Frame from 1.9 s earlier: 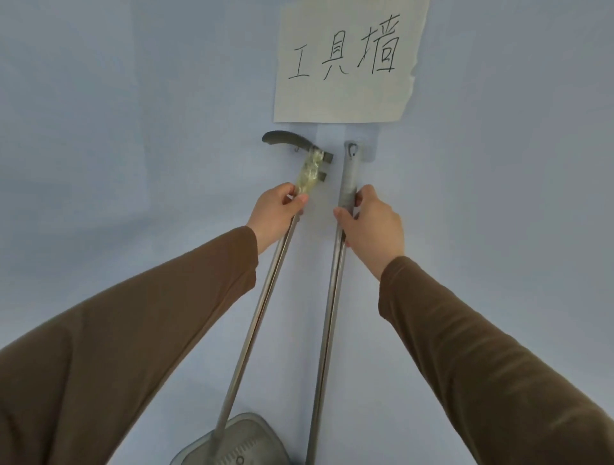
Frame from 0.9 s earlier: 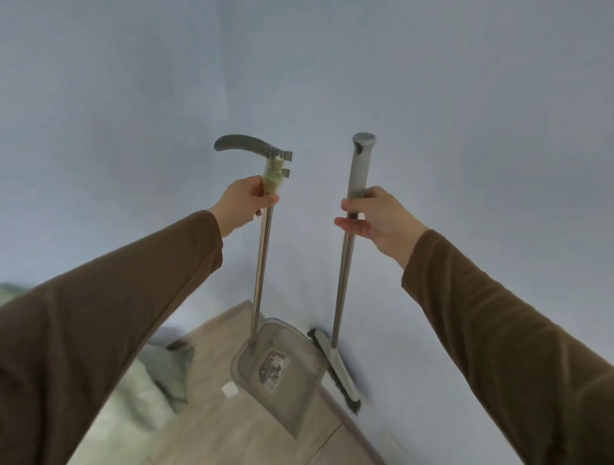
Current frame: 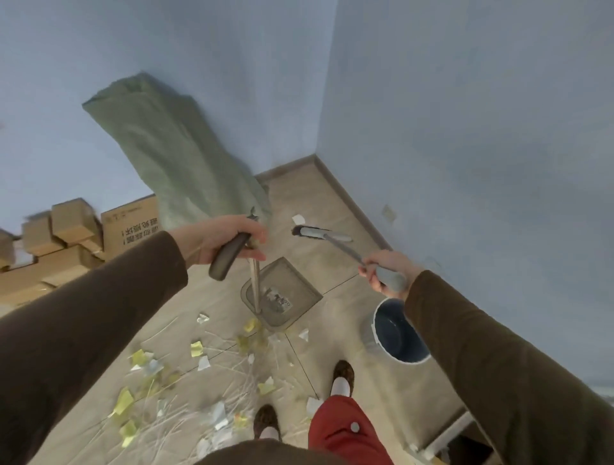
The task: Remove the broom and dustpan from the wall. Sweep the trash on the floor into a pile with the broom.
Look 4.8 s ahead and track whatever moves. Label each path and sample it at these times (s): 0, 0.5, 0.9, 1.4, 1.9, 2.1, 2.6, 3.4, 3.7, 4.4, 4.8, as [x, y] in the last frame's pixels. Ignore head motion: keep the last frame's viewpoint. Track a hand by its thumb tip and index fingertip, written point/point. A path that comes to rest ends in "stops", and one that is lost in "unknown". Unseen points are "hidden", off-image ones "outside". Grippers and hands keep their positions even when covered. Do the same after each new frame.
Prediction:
gray broom with metal handle: [347, 251] [338, 258] [330, 248] [296, 389] outside outside outside outside outside outside hidden
long-handled dustpan: [273, 292] [248, 314] [253, 312] [200, 447] outside outside outside hidden hidden outside outside
left hand: [265, 245]/[263, 240] [222, 283]/[221, 275] [215, 301]/[212, 292] [151, 418]/[151, 403] outside outside outside unknown
right hand: [366, 266]/[364, 266] [341, 290]/[339, 289] [330, 266]/[328, 266] [323, 415]/[319, 411] outside outside outside outside outside outside unknown

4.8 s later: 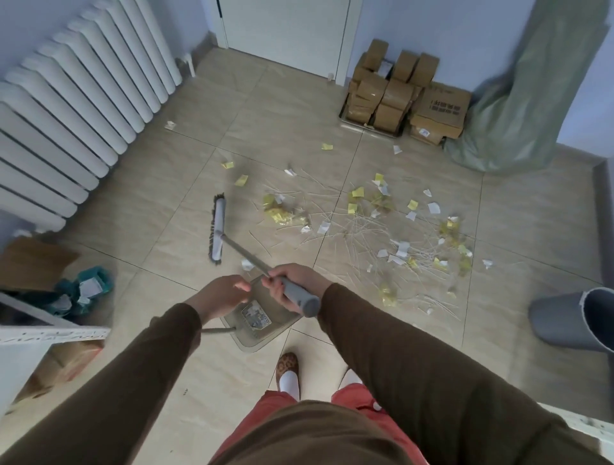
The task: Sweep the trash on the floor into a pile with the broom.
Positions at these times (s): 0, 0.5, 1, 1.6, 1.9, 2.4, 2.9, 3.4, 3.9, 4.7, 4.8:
gray broom with metal handle: [251, 259] [315, 216] [370, 174] [258, 107] [285, 114] [356, 114] [358, 80] [423, 132] [463, 131] [540, 187] [555, 187]
pile of paper scraps and sticks: [369, 225] [383, 195] [419, 165] [379, 113] [372, 124] [387, 127] [428, 123] [428, 140] [427, 158] [486, 176] [491, 178]
left hand: [244, 298]/[250, 290] [272, 262]/[274, 258] [319, 196]/[321, 194] [272, 151]/[272, 153] [261, 143]/[263, 145] [305, 120]/[306, 123] [319, 123]/[321, 126] [358, 129]/[359, 132] [380, 142]/[380, 145] [453, 163]/[452, 165] [464, 165]/[463, 167]
right hand: [266, 278]/[265, 279] [336, 225]/[332, 225] [405, 187]/[394, 188] [264, 117]/[262, 113] [299, 120]/[297, 123] [374, 124]/[368, 127] [361, 89]/[360, 90] [426, 144]/[425, 141] [474, 154]/[468, 148] [587, 221]/[562, 206] [595, 228]/[577, 211]

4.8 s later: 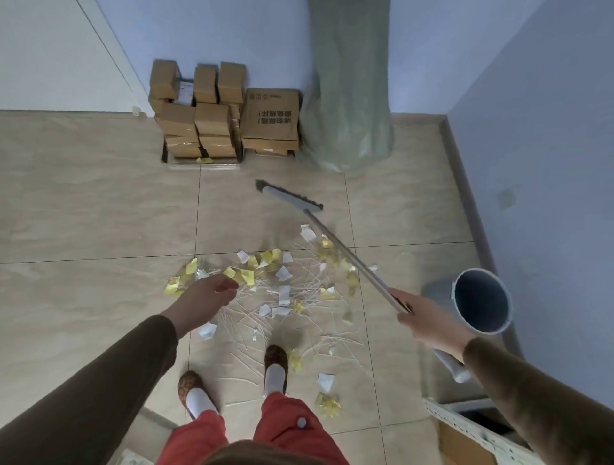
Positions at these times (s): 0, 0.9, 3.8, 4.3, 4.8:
gray broom with metal handle: [357, 263] [332, 394] hidden outside outside
pile of paper scraps and sticks: [276, 288] [258, 360] hidden outside [222, 297]
left hand: [232, 291]/[237, 287] [242, 409]/[247, 402] outside outside outside
right hand: [404, 315]/[386, 289] [358, 457]/[348, 418] unknown

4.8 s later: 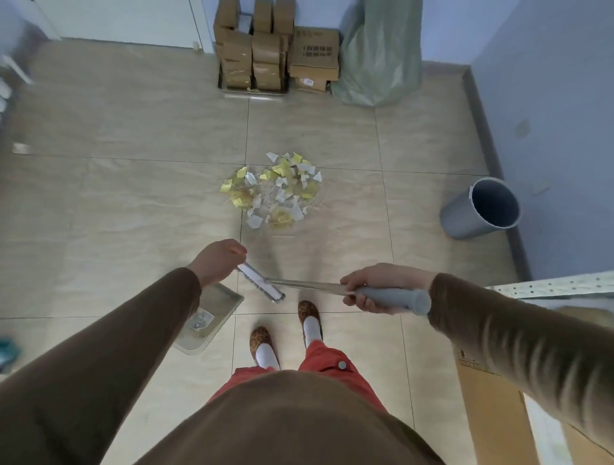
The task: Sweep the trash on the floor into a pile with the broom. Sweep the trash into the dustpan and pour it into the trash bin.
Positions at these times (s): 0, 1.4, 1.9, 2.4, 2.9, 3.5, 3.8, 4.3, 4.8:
gray broom with metal handle: [317, 286] [216, 256] [208, 246] [279, 186] [337, 132] [316, 160] [321, 170] [325, 145] [303, 132]
long-handled dustpan: [205, 318] [205, 318] [145, 339] [176, 279] [239, 189] [276, 148] [272, 154] [262, 162] [264, 145]
pile of paper scraps and sticks: [273, 190] [273, 190] [273, 190] [273, 190] [273, 190] [274, 173] [269, 172] [267, 174] [264, 173]
left hand: [239, 258]/[245, 257] [56, 372]/[36, 337] [72, 319]/[50, 309] [119, 242]/[122, 240] [191, 165]/[190, 158] [256, 126]/[258, 123] [257, 132]/[253, 128] [230, 143]/[229, 141] [219, 139]/[223, 137]
right hand: [347, 288]/[344, 288] [232, 255]/[235, 255] [226, 248]/[228, 250] [301, 210]/[299, 211] [347, 150]/[346, 148] [330, 180]/[328, 175] [337, 185]/[333, 180] [339, 164]/[339, 160] [319, 145]/[314, 141]

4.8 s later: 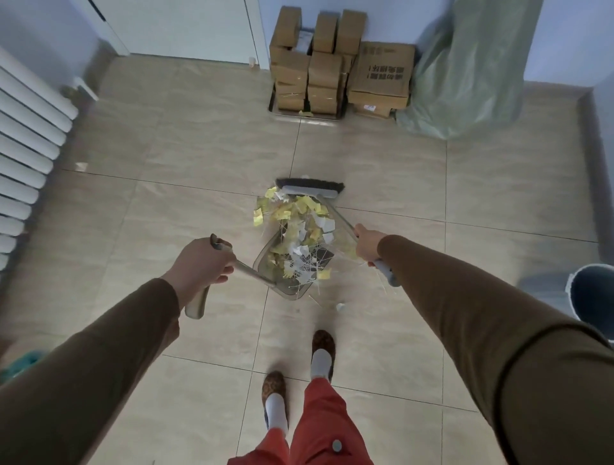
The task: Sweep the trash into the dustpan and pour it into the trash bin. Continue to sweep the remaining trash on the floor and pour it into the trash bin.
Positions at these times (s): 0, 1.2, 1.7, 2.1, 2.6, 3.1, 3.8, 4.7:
gray broom with metal handle: [345, 224] [346, 326] [416, 373] [450, 454] outside outside outside outside
long-handled dustpan: [286, 264] [276, 296] [273, 299] [326, 301] [557, 327] outside outside [570, 232]
pile of paper scraps and sticks: [300, 235] [287, 263] [307, 256] [358, 242] [527, 245] outside [595, 308] [595, 308]
left hand: [229, 257]/[234, 253] [239, 289]/[240, 287] [208, 345]/[224, 325] [236, 347]/[256, 325] [495, 372]/[520, 354] outside outside [567, 235]/[584, 234]
right hand: [364, 247]/[358, 234] [375, 368]/[370, 342] [445, 423]/[442, 397] outside outside outside outside outside

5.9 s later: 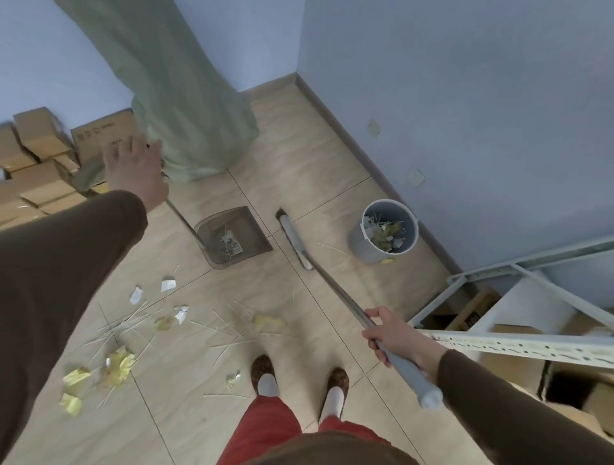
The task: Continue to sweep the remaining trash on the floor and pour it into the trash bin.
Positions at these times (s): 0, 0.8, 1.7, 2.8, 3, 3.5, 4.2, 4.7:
gray broom with metal handle: [347, 301] [473, 294] [449, 316] [358, 337] [362, 368] [341, 367] outside outside
left hand: [155, 185]/[153, 150] [312, 267]/[311, 250] [313, 328]/[311, 309] [258, 402]/[255, 378] [259, 391]/[256, 368] [226, 432]/[217, 399] outside outside
right hand: [364, 333]/[362, 316] [472, 319]/[471, 310] [442, 354]/[446, 338] [356, 373]/[355, 348] [393, 405]/[383, 383] [342, 408]/[344, 379] outside outside

